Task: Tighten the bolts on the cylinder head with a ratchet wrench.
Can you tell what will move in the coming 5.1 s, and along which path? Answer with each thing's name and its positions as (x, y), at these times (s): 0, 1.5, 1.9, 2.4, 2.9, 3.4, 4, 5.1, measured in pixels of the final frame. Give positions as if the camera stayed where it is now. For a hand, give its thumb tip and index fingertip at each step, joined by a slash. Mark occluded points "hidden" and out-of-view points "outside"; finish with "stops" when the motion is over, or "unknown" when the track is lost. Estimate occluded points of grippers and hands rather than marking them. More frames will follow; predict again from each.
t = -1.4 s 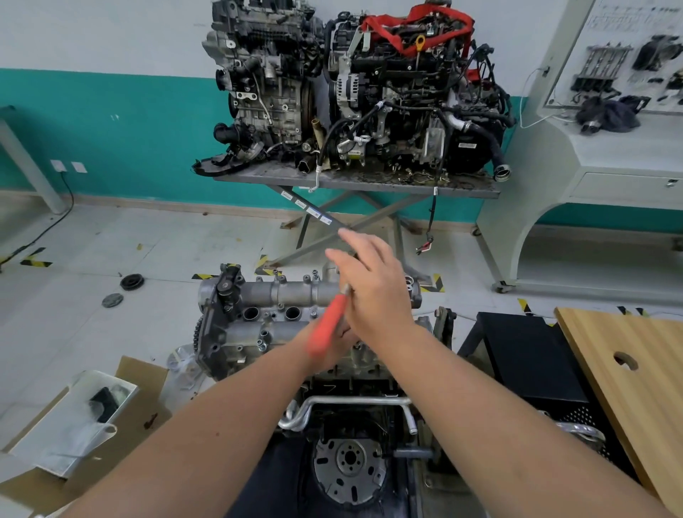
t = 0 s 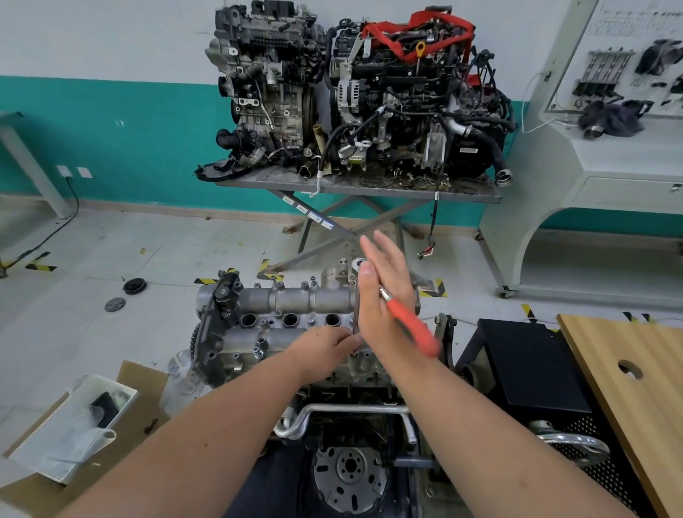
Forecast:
red-handled ratchet wrench with extension: (391, 302) (319, 301) (303, 280) (406, 279) (307, 298) (352, 249) (325, 307) (376, 309)
left hand: (359, 336)/(344, 355) (356, 334)/(355, 336) (359, 337)/(348, 355) (358, 339)/(345, 356) (356, 334)/(349, 345) (361, 337)/(343, 358) (352, 338)/(352, 350) (356, 340)/(347, 353)
right hand: (363, 264)/(357, 235) (339, 280)/(323, 257) (318, 266)/(331, 266) (366, 261)/(356, 266) (322, 289)/(321, 254) (342, 264)/(333, 273) (350, 284)/(327, 251) (349, 274)/(336, 253)

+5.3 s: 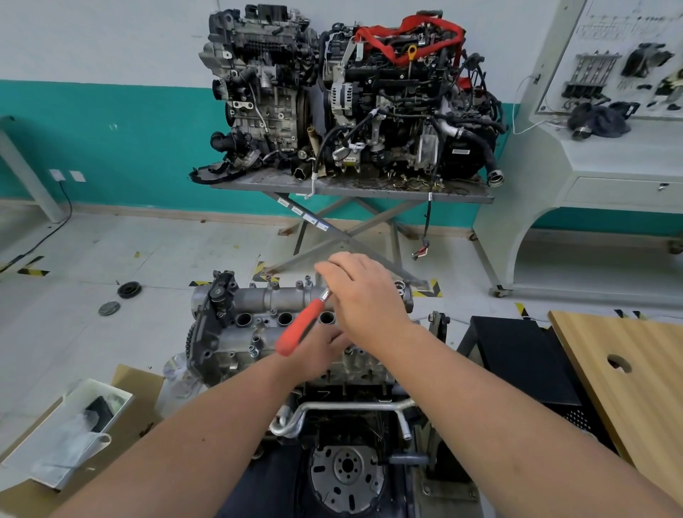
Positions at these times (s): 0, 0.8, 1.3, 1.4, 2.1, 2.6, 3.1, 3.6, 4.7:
red-handled ratchet wrench with extension: (318, 304) (403, 276) (323, 304) (307, 300) (370, 251) (349, 309) (313, 303) (371, 252) (311, 261)
right hand: (339, 284)/(322, 263) (350, 254)/(350, 255) (337, 279)/(322, 259) (321, 288)/(314, 259) (336, 259)/(332, 258) (338, 268)/(331, 256) (327, 291)/(324, 269) (341, 263)/(337, 260) (323, 264)/(329, 282)

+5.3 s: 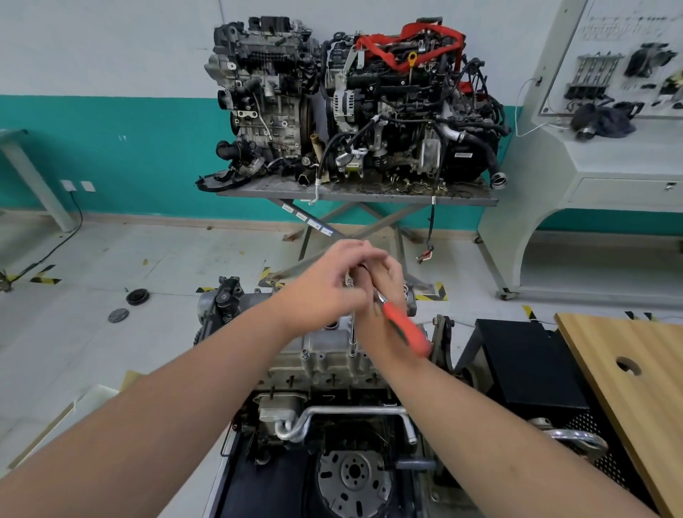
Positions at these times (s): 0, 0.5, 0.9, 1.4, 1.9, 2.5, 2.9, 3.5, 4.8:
red-handled ratchet wrench with extension: (386, 305) (330, 310) (336, 257) (391, 310) (313, 292) (388, 265) (371, 313) (328, 255) (408, 310)
left hand: (366, 295)/(386, 258) (352, 277)/(368, 273) (355, 265)/(361, 274) (392, 296)/(366, 292) (339, 257)/(363, 263) (375, 272)/(365, 278) (383, 278)/(377, 282) (346, 259)/(351, 272) (402, 293)/(385, 304)
right hand: (361, 258)/(354, 251) (342, 315)/(341, 299) (341, 349)/(353, 363) (345, 350)/(358, 353) (347, 350)/(352, 352) (361, 350)/(352, 354) (359, 353)/(356, 360) (360, 356)/(352, 357) (362, 350)/(360, 364)

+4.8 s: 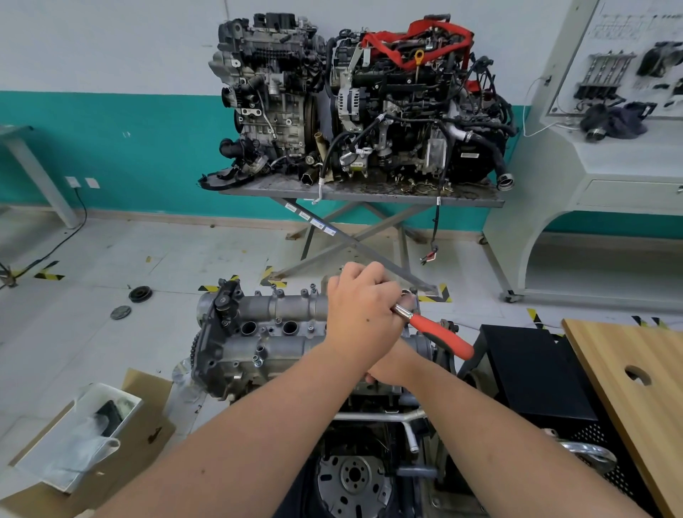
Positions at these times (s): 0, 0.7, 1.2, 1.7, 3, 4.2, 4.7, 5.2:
red-handled ratchet wrench with extension: (412, 318) (367, 261) (396, 277) (335, 259) (352, 257) (381, 262) (387, 308) (314, 303)
left hand: (406, 301)/(388, 313) (379, 262)/(365, 288) (406, 280)/(380, 290) (342, 271)/(354, 261) (354, 282)/(365, 272) (374, 267)/(385, 267) (394, 296)/(364, 291) (340, 262)/(374, 269)

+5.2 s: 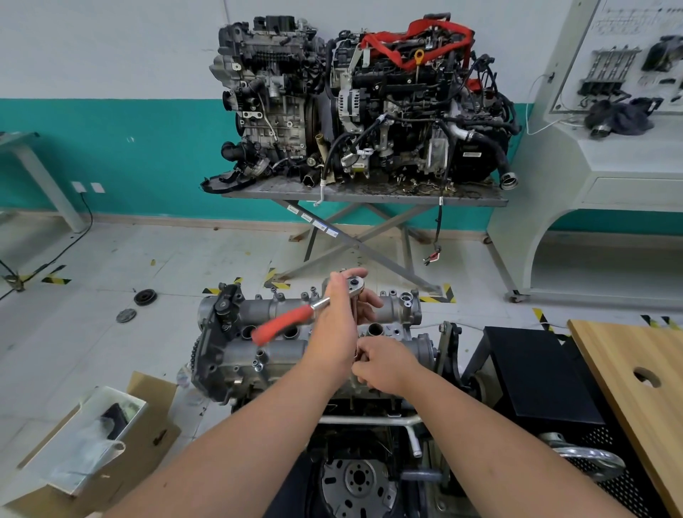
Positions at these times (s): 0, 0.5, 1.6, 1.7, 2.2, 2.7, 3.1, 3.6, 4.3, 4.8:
red-handled ratchet wrench with extension: (313, 308) (323, 270) (327, 283) (330, 275) (405, 307) (374, 322) (309, 303) (344, 263) (364, 328) (323, 272)
left hand: (337, 267)/(372, 273) (339, 271)/(365, 280) (337, 304)/(344, 291) (347, 298)/(354, 289) (392, 306)/(372, 303) (395, 297)/(373, 303) (335, 264)/(371, 273) (353, 278)/(359, 293) (376, 294)/(377, 292) (351, 267)/(364, 285)
right hand: (358, 369)/(355, 372) (358, 369)/(355, 369) (359, 370)/(353, 368) (358, 370)/(354, 369) (358, 370)/(356, 371) (349, 358)/(353, 372) (347, 358)/(354, 373) (344, 358)/(351, 371) (350, 360)/(356, 372) (345, 351)/(356, 373)

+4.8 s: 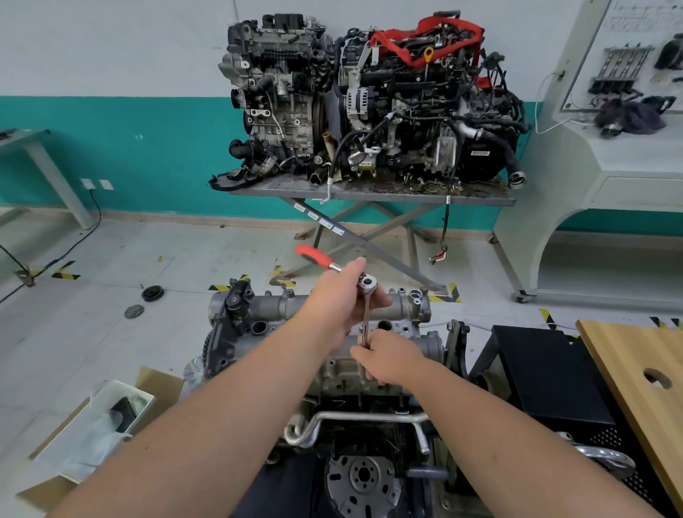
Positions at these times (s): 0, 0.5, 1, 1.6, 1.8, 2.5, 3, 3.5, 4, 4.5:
red-handled ratchet wrench with extension: (335, 268) (419, 305) (346, 311) (373, 259) (395, 270) (319, 279) (388, 264) (375, 319) (338, 263) (428, 308)
left hand: (364, 263)/(377, 281) (406, 300)/(388, 294) (367, 267)/(389, 274) (386, 263)/(378, 288) (396, 275)/(376, 292) (346, 257)/(382, 275) (384, 274)/(381, 292) (390, 294)/(387, 292) (361, 263)/(370, 277) (400, 301)/(391, 300)

